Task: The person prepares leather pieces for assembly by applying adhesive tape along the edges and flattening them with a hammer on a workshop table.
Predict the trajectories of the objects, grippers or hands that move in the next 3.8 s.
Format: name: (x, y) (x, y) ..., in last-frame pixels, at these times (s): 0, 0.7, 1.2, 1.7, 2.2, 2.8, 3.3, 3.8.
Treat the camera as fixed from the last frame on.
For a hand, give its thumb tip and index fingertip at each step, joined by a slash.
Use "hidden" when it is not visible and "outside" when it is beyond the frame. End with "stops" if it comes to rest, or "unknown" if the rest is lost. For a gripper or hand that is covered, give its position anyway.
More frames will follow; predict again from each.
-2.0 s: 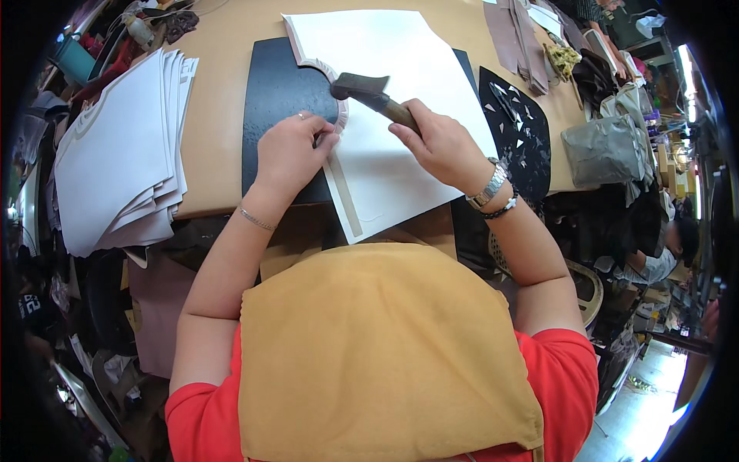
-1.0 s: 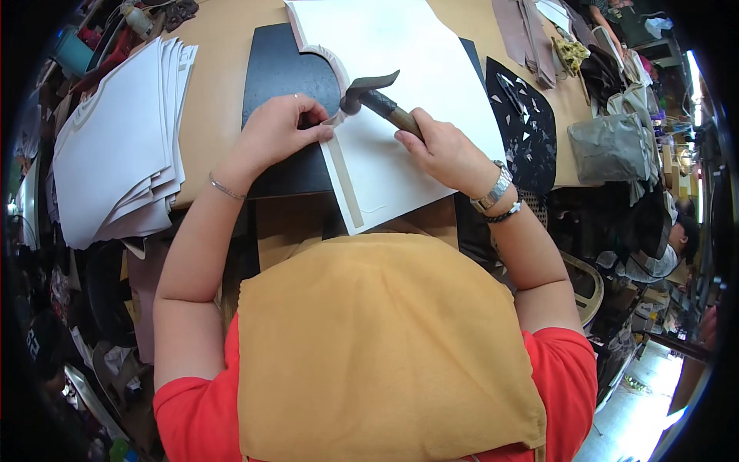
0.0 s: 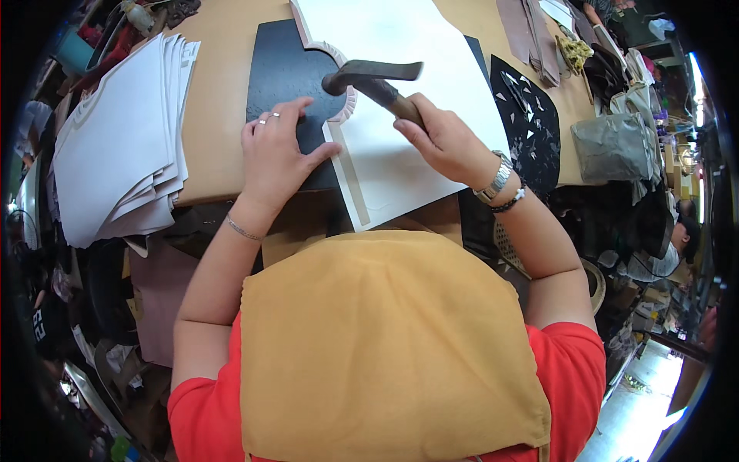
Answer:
hammer with wooden handle: (381, 91) (423, 84) (443, 82) (437, 81) (425, 56) (415, 68) (415, 83) (395, 102)
white and pink leather panel: (404, 110) (408, 106) (421, 116) (418, 117) (416, 114) (416, 116) stops
left hand: (336, 146)/(310, 102) (336, 136)/(309, 98) (333, 106)/(324, 89) (333, 104)/(327, 87) (332, 105)/(335, 88) (326, 120)/(327, 97) (322, 135)/(320, 115) (312, 152)/(313, 135)
right hand: (395, 128)/(411, 124) (428, 118)/(440, 124) (413, 114)/(425, 116) (405, 116)/(418, 115) (381, 94)/(395, 95) (387, 96)/(401, 96) (380, 109)/(395, 106) (379, 129)/(394, 124)

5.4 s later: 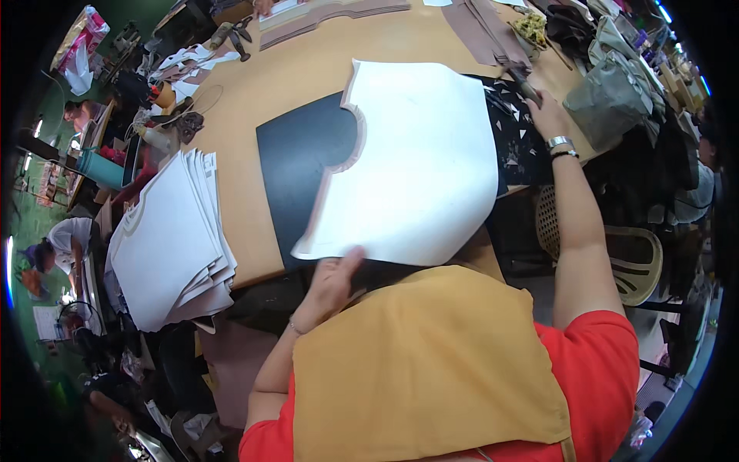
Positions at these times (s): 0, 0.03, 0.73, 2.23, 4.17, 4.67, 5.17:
hammer with wooden handle: (523, 85) (529, 89) (534, 110) stops
white and pink leather panel: (413, 167) (410, 167) (395, 175) (239, 370) (234, 337) stops
white and pink leather panel: (159, 243) (159, 243) (159, 243) (159, 243) (159, 243) (286, 158) (338, 180)
small black thread snips: (501, 105) (501, 105) (501, 105) hidden hidden (489, 98) (458, 132)
left hand: (356, 247)/(368, 246) (336, 244)/(349, 238) (342, 99)/(362, 75) (201, 429)/(191, 427) (188, 200)/(175, 197) (321, 210)/(323, 181) (377, 254)/(388, 222)
right hand: (516, 96)/(526, 88) (523, 99)/(533, 92) (458, 121)/(429, 143) (293, 237)/(271, 196) (391, 171)/(390, 147) (492, 106)/(492, 96) (452, 117)/(448, 138)

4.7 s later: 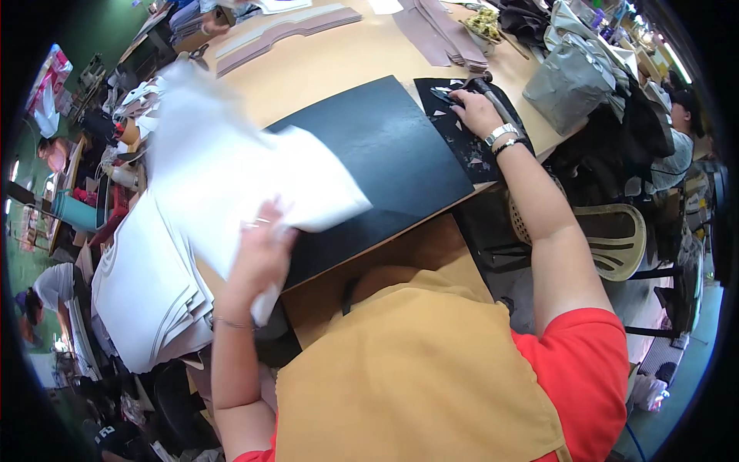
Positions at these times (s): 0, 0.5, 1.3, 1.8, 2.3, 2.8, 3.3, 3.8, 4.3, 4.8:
white and pink leather panel: (248, 185) (303, 201) (308, 203) (309, 203) (312, 205) (311, 206) (324, 223) (324, 226) (334, 222) (337, 222)
small black thread snips: (448, 98) (421, 137) (407, 175) (406, 173) (404, 169) (406, 145) (362, 150) (305, 158) (309, 166) (314, 172)
left hand: (289, 233)/(288, 204) (350, 271)/(356, 238) (379, 287)/(364, 237) (377, 286)/(364, 237) (376, 284)/(363, 238) (299, 219)/(268, 178) (367, 286)/(330, 260) (267, 184)/(257, 174) (273, 181)/(275, 181) (276, 184)/(278, 183)
right hand: (453, 106)/(452, 96) (411, 123)/(410, 145) (393, 164)/(404, 184) (393, 163)/(400, 182) (391, 159)/(397, 178) (396, 154)/(405, 140) (323, 124)/(323, 131) (303, 162)/(301, 173) (306, 166)/(315, 189) (308, 170)/(325, 197)

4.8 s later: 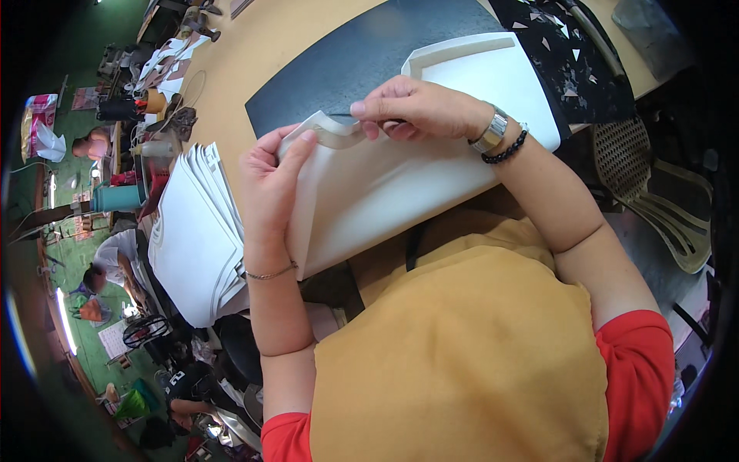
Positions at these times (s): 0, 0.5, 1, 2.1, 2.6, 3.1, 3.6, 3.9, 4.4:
white and pink leather panel: (398, 171) (404, 173) (402, 174) (423, 166) (375, 179) (383, 151) (331, 130) (330, 138) (329, 148)
small black thread snips: (356, 117) (354, 122) (350, 125) (374, 74) (342, 75) (500, 68) (478, 83) (463, 92) (436, 111)
left hand: (311, 132)/(315, 128) (322, 133)/(326, 129) (322, 133)/(327, 130) (356, 174)/(358, 166) (273, 152)/(253, 126) (344, 115)/(312, 65) (407, 231)/(389, 146) (404, 242)/(426, 193) (427, 240)/(430, 196)
right hand: (350, 111)/(380, 142) (348, 121)/(376, 147) (346, 121)/(369, 145) (346, 105)/(364, 99) (357, 65)/(358, 59) (498, 77)/(494, 59) (468, 112)/(464, 111) (435, 100)/(450, 118) (414, 107)/(446, 130)

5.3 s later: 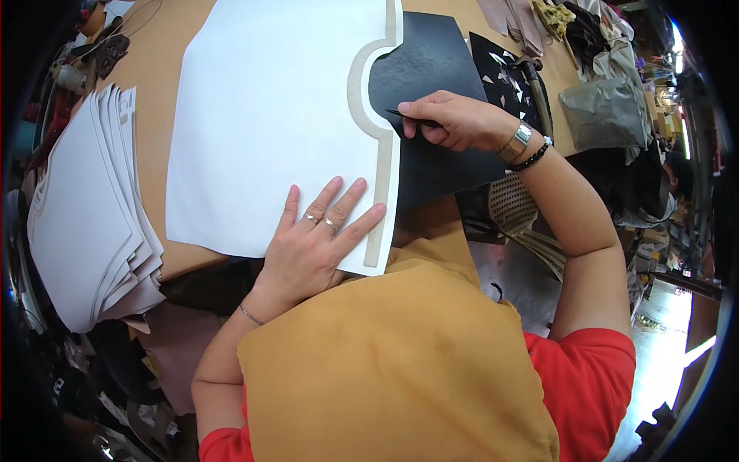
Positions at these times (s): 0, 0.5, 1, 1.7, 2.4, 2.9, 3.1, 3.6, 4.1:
white and pink leather panel: (279, 133) (278, 133) (278, 134) (279, 134) (270, 127) (268, 129) stops
small black thread snips: (413, 118) (403, 122) (399, 120) (400, 119) (412, 140) (395, 140) (396, 144) (390, 140) (389, 144)
right hand: (398, 106)/(416, 136) (387, 115)/(411, 137) (386, 111)/(407, 136) (384, 109)/(406, 134) (400, 119)/(399, 151) (382, 120)/(382, 153) stops

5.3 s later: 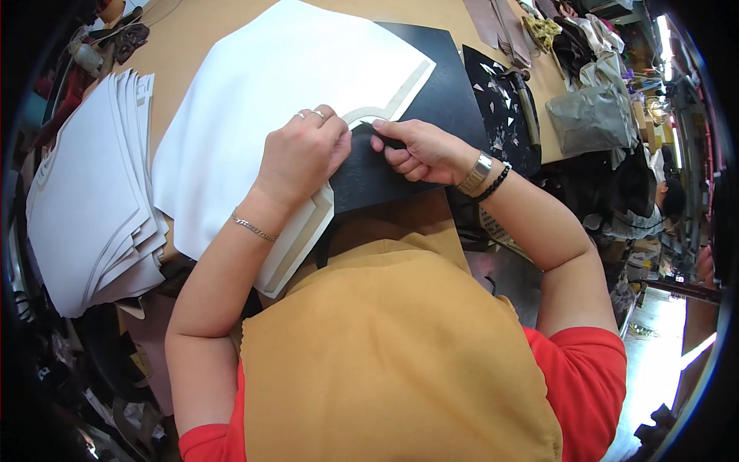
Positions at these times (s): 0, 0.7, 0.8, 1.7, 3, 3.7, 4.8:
hammer with wooden handle: (527, 102) (527, 102) (527, 102) (527, 102) (446, 69) (412, 83) (424, 86)
white and pink leather panel: (279, 121) (337, 128) (338, 128) (365, 148) (355, 154) (344, 166) (340, 154)
small black thread snips: (387, 139) (521, 93) stops
left hand: (343, 131)/(337, 132) (340, 132)/(277, 91) (337, 144)/(279, 87) (395, 81)/(385, 73) (366, 94)/(369, 84) (361, 137)/(343, 81) (356, 114)/(336, 98)
right hand: (375, 121)/(376, 148) (471, 87)/(475, 75) (469, 85)/(474, 72) (427, 79)/(415, 67) (454, 106)/(460, 114) (434, 111)/(444, 114) (435, 114)/(446, 117)

